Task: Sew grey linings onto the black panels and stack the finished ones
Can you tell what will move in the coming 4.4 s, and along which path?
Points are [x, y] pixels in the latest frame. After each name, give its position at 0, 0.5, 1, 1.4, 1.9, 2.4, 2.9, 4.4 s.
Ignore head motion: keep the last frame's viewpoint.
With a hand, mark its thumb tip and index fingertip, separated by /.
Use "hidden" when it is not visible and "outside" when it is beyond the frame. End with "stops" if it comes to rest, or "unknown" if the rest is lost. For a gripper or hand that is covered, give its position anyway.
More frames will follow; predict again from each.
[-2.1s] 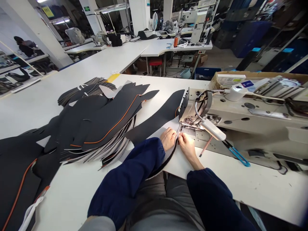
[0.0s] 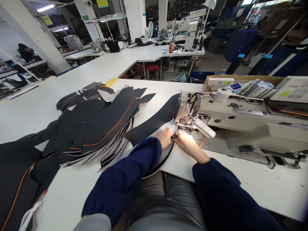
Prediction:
black panel with orange piping: [154, 122] [155, 121] [154, 121] [154, 121] [160, 119] [151, 128] [157, 122] [156, 121]
grey lining piece: [163, 132] [163, 131] [162, 130] [162, 130] [156, 148] [150, 162] [157, 153] [165, 131]
blue-handled thread snips: [175, 137] [184, 138] [175, 135] [186, 138] [255, 167] stops
left hand: [171, 134]/[171, 134] [171, 142]/[172, 134] [168, 140]/[172, 135] [169, 142]/[174, 138] [156, 130]/[153, 120] [154, 118]/[159, 110] [158, 115]/[161, 112] [174, 145]/[175, 134]
right hand: [175, 139]/[178, 138] [183, 141]/[182, 138] [173, 135]/[174, 138] [184, 137]/[185, 143] [184, 149]/[174, 143] [172, 143]/[163, 139] [178, 141]/[172, 137] [172, 164]/[168, 154]

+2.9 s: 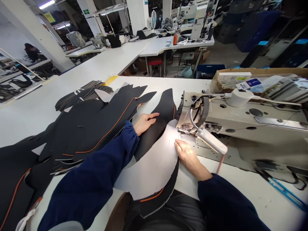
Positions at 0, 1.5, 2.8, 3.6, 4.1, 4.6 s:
black panel with orange piping: [155, 127] [154, 125] [154, 123] [151, 124] [153, 123] [153, 120]
grey lining piece: [154, 164] [165, 136] [165, 133] [163, 136] [163, 135] [163, 133]
left hand: [156, 120]/[160, 115] [174, 154]/[177, 140] [175, 146]/[177, 136] [173, 151]/[176, 148] [173, 151]/[177, 144] [173, 150]/[177, 145]
right hand: [179, 149]/[173, 143] [171, 176]/[167, 164] [167, 175]/[165, 164] [162, 187]/[161, 179] [164, 183]/[164, 183] [167, 176]/[165, 173]

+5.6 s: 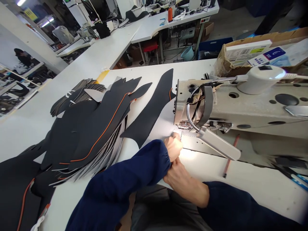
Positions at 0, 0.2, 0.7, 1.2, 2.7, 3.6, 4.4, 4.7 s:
black panel with orange piping: [149, 115] [149, 113] [149, 112] [149, 113] [145, 110] [143, 108] stops
grey lining piece: [161, 128] [161, 127] [163, 129] [163, 127] [163, 121] [163, 117] stops
left hand: [175, 145]/[176, 142] [176, 141]/[179, 138] [171, 154]/[176, 145] [173, 153]/[176, 143] [173, 148]/[174, 147] [172, 146]/[173, 143] [174, 147]/[173, 145] [176, 143]/[176, 141]
right hand: [170, 172]/[164, 168] [173, 166]/[168, 164] [164, 172]/[163, 169] [169, 171]/[166, 170] [169, 162]/[166, 160] [169, 155]/[165, 149] [173, 157]/[169, 155] [176, 151]/[172, 150]

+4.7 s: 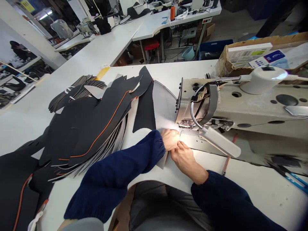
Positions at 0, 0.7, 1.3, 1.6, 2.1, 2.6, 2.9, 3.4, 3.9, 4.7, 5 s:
black panel with orange piping: [145, 105] [146, 104] [146, 103] [146, 102] [147, 101] [146, 102] [145, 102] [146, 100] [145, 99] [142, 103] [136, 104]
grey lining piece: [165, 113] [165, 112] [165, 111] [165, 108] [164, 108] [164, 109] [164, 108] [164, 105] [164, 101] [161, 99] [154, 102]
left hand: [177, 141]/[176, 139] [172, 142]/[176, 137] [174, 144]/[175, 142] [179, 138]/[178, 135] [165, 140]/[171, 140] [170, 142]/[174, 141] [171, 142]/[175, 139] [174, 136]/[177, 133] [176, 131]/[178, 128] [176, 132]/[176, 131] [164, 131]/[167, 126]
right hand: [176, 149]/[173, 148] [172, 153]/[169, 146] [174, 152]/[171, 148] [176, 148]/[173, 143] [177, 150]/[173, 141] [182, 151]/[177, 147] [181, 148]/[176, 144] [182, 143]/[178, 137] [183, 143]/[179, 137] [177, 142]/[171, 134] [175, 165]/[165, 155]

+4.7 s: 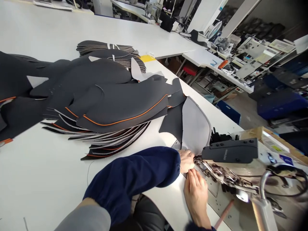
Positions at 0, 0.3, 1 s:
black panel with orange piping: [173, 117] [173, 116] [164, 147]
grey lining piece: [195, 128] [192, 129] [176, 174]
left hand: [190, 166]/[189, 165] [186, 160]/[189, 157] [167, 223]/[166, 213]
right hand: [189, 177]/[188, 167] [180, 200]/[180, 186] [176, 214]/[176, 198]

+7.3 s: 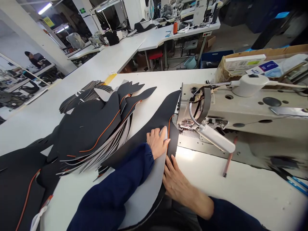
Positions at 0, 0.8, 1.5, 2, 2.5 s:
grey lining piece: [148, 186] [154, 177] [157, 176] [158, 163] [159, 159]
left hand: [167, 138]/[164, 127] [175, 137]/[176, 131] [180, 137]/[183, 134] [174, 161]/[178, 147] [178, 157]/[179, 145]
right hand: [159, 192]/[157, 168] [161, 185]/[158, 172] [166, 181]/[163, 173] [161, 199]/[161, 183] [170, 184]/[166, 170]

